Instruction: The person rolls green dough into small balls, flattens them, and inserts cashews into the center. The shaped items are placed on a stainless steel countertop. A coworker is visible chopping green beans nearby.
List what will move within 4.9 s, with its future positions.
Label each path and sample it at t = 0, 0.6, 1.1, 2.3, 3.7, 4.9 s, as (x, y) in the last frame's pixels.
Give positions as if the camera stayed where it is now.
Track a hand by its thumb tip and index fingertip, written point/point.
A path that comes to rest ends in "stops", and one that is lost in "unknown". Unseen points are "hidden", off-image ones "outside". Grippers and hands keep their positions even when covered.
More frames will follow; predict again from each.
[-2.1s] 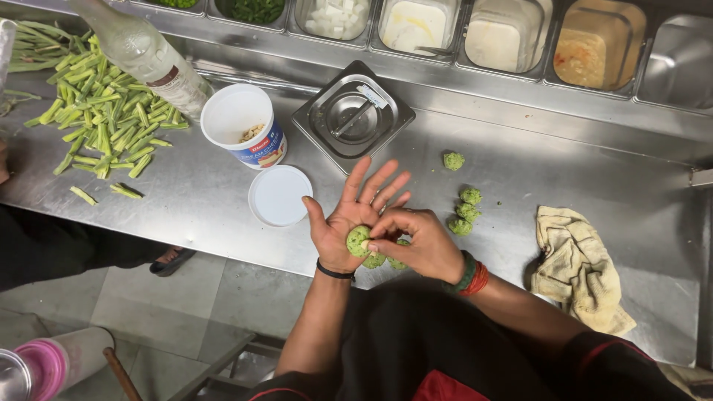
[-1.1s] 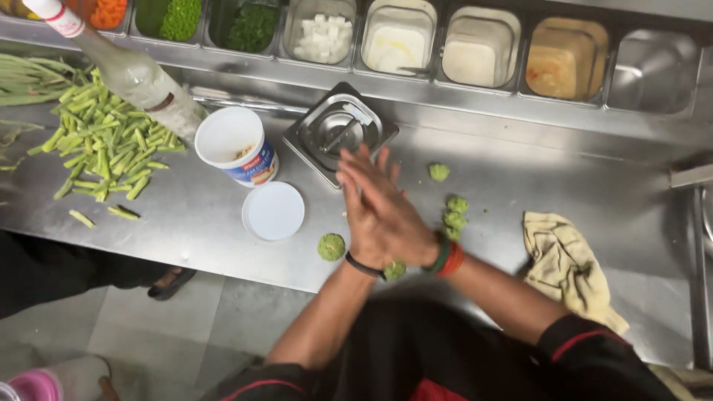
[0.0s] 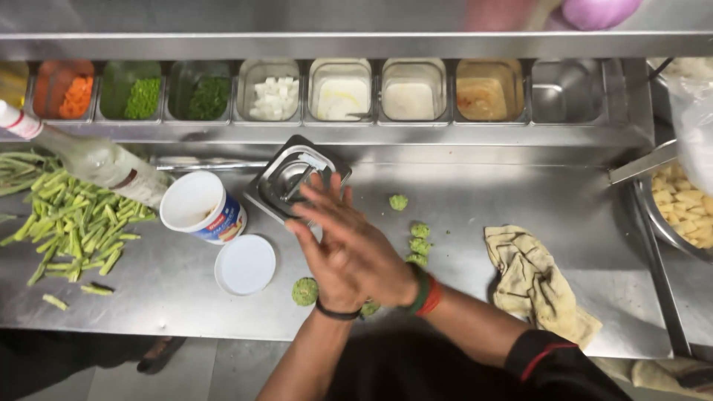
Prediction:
green dough patty: hidden hidden (344, 252) (355, 260) (341, 272) (358, 264)
cashew piece: hidden hidden (348, 255) hidden (347, 269) (365, 265)
left hand: (282, 224)/(310, 171) (295, 220)/(324, 165) (261, 228)/(322, 162) (286, 235)/(322, 205) (275, 236)/(328, 194) (285, 232)/(333, 193)
right hand: (346, 252)/(310, 202) (360, 226)/(319, 184) (361, 254)/(356, 206) (353, 268)/(355, 252) (348, 239)/(352, 205) (367, 265)/(362, 252)

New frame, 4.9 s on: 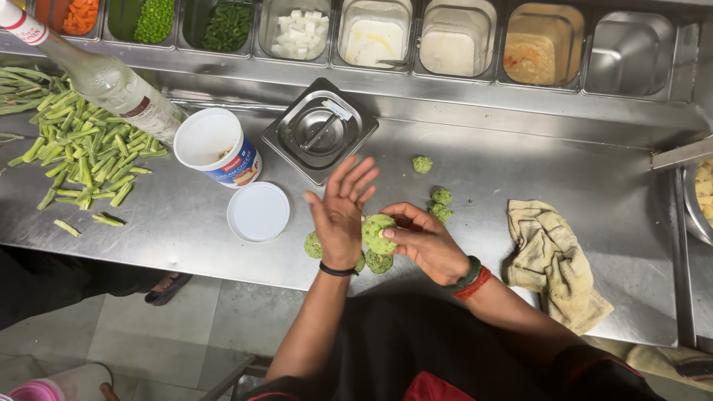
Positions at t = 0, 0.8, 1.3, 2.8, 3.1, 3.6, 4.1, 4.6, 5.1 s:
green dough patty: (379, 233) (379, 227) (381, 233) (368, 241) (363, 237) (317, 217) stops
green dough piece: (421, 164) (421, 164) (421, 164) (421, 164) (421, 164) (421, 164) (375, 224) hidden hidden
cashew piece: (383, 234) hidden hidden (369, 241) (346, 231) (316, 217) stops
left hand: (310, 192)/(360, 156) (327, 188)/(369, 175) (348, 190)/(391, 184) (315, 187)/(367, 166) (308, 186)/(353, 169) (239, 224)/(256, 213) (331, 188)/(345, 168) (389, 194)/(390, 140) (368, 214)/(382, 136)
right hand: (388, 235)/(384, 221) (383, 233)/(385, 221) (382, 234)/(383, 223) (378, 242)/(372, 227) (372, 237)/(368, 219) (332, 208)/(332, 195) (373, 232)/(363, 208) (406, 214)/(391, 156) (419, 225)/(401, 174)

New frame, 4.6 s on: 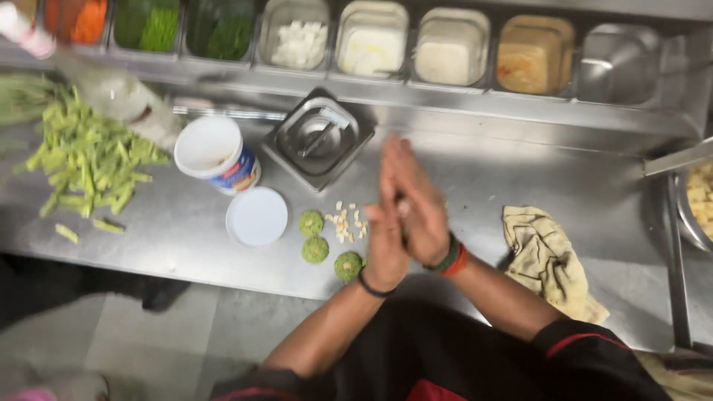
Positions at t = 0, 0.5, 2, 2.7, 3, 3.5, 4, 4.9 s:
green dough piece: hidden hidden (424, 214) (429, 247) (424, 265) (422, 259) (424, 261) (400, 254)
left hand: (381, 200)/(382, 148) (359, 220)/(374, 144) (395, 184)/(386, 139) (402, 216)/(391, 145) (394, 223)/(373, 152) (395, 226)/(376, 154) (390, 230)/(369, 151) (356, 233)/(353, 165)
right hand: (397, 220)/(383, 164) (409, 231)/(391, 181) (427, 202)/(396, 167) (440, 205)/(409, 164) (436, 222)/(399, 175) (438, 208)/(399, 170) (444, 223)/(400, 176) (420, 232)/(381, 175)

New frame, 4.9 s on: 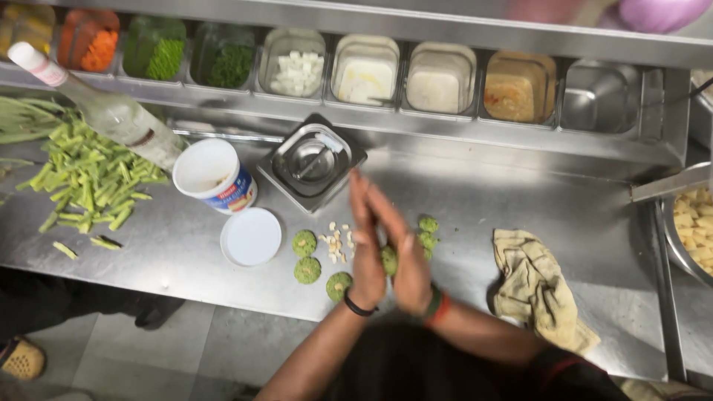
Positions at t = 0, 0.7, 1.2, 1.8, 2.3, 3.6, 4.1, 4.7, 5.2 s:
green dough piece: (389, 261) (386, 251) (384, 244) (379, 245) (389, 244) (413, 229) (403, 234) (389, 242) (325, 258)
left hand: (348, 241)/(347, 177) (324, 240)/(343, 188) (356, 207)/(370, 175) (345, 217)/(361, 176) (361, 214)/(364, 175) (326, 202)/(339, 198) (340, 192)/(359, 152) (354, 202)/(372, 180) (328, 198)/(345, 161)
right hand: (409, 241)/(373, 186) (363, 272)/(343, 222) (408, 218)/(374, 180) (381, 250)/(364, 187) (413, 216)/(371, 182) (412, 199)/(411, 217) (384, 214)/(361, 182) (410, 208)/(367, 188) (366, 229)/(339, 184)

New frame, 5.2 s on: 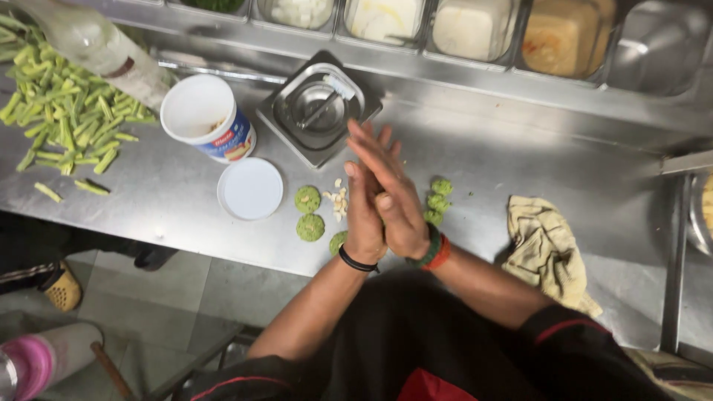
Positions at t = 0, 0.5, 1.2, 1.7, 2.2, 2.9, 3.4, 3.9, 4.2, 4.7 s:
green dough piece: (334, 233) (267, 246) (304, 250) (331, 248) (339, 243) (366, 226) (376, 225) (388, 223) (395, 218) (361, 236)
cashew piece: hidden hidden (330, 245) (340, 250) (343, 243) (370, 226) (382, 225) (394, 224) (381, 230) (363, 237)
left hand: (340, 170)/(359, 127) (188, 229)/(240, 164) (240, 224)/(299, 175) (271, 211)/(343, 168) (275, 205)/(349, 161) (301, 180)/(357, 124) (312, 195)/(356, 130) (320, 194)/(362, 118) (332, 177)/(371, 117) (278, 189)/(338, 135)
right hand: (384, 210)/(354, 154) (356, 220)/(356, 217) (338, 249)/(337, 242) (345, 252)/(357, 250) (352, 247)/(359, 239) (403, 245)/(373, 142) (401, 230)/(368, 145) (431, 223)/(384, 145) (440, 178)/(374, 139) (418, 189)/(402, 157)

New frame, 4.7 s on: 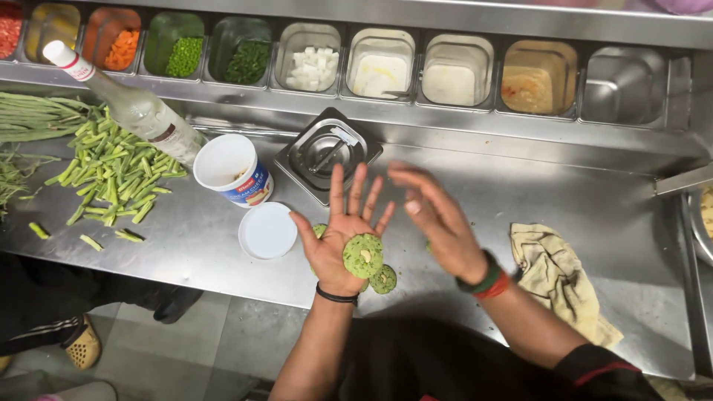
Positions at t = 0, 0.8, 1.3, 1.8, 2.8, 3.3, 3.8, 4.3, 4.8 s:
green dough piece: (363, 255) (373, 245) (366, 243) (372, 239) (369, 245) (370, 252) (356, 256) (367, 250) (345, 258)
left hand: (287, 216)/(339, 167) (341, 223)/(380, 196) (310, 214)/(351, 191) (311, 207)/(351, 192) (308, 216)/(360, 185) (308, 215)/(365, 188) (301, 214)/(350, 186) (312, 217)/(350, 192) (291, 221)/(347, 186)
right hand: (410, 207)/(395, 181) (373, 251)/(371, 238) (371, 249)/(371, 229) (369, 249)/(376, 236) (363, 245)/(355, 210) (358, 215)/(342, 191) (366, 255)/(362, 247) (360, 256)/(355, 236) (346, 260)/(340, 222)

